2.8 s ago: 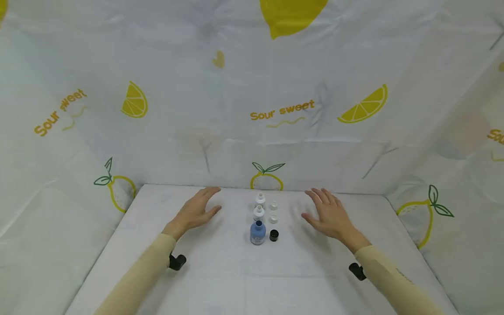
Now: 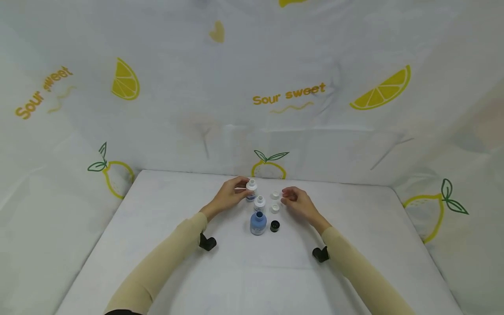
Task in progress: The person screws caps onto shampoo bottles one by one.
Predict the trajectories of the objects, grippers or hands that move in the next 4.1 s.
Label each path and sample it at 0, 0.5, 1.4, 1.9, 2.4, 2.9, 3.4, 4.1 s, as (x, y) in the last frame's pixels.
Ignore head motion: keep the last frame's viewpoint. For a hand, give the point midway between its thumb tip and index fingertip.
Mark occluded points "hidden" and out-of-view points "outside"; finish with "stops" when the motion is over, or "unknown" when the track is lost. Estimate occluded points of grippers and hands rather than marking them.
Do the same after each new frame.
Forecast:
small white bottle with blue label: (251, 190) (248, 189) (240, 185) (247, 183) (253, 182) stops
white bottle cap: (275, 195) (275, 194) (282, 184) (278, 177) (272, 177) (268, 177) stops
left hand: (258, 188) (255, 187) (247, 182) (254, 180) (261, 181) stops
right hand: (289, 196) (283, 196) (287, 186) (283, 179) (275, 178) (269, 178) stops

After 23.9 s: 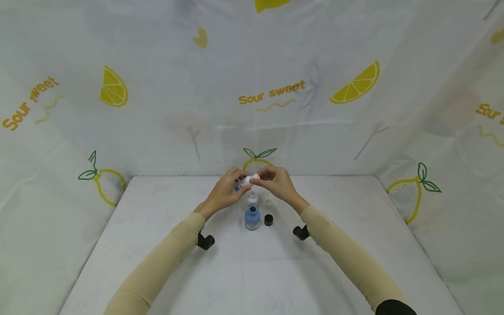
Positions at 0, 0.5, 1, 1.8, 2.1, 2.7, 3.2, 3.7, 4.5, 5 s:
left hand: (255, 183) (256, 182) (256, 179) (256, 184) (256, 185) (252, 185) (253, 196) (257, 200) (256, 200) (251, 195)
right hand: (260, 180) (260, 179) (271, 179) (281, 185) (281, 186) (280, 187) (277, 188) (279, 195) (276, 202) (273, 204)

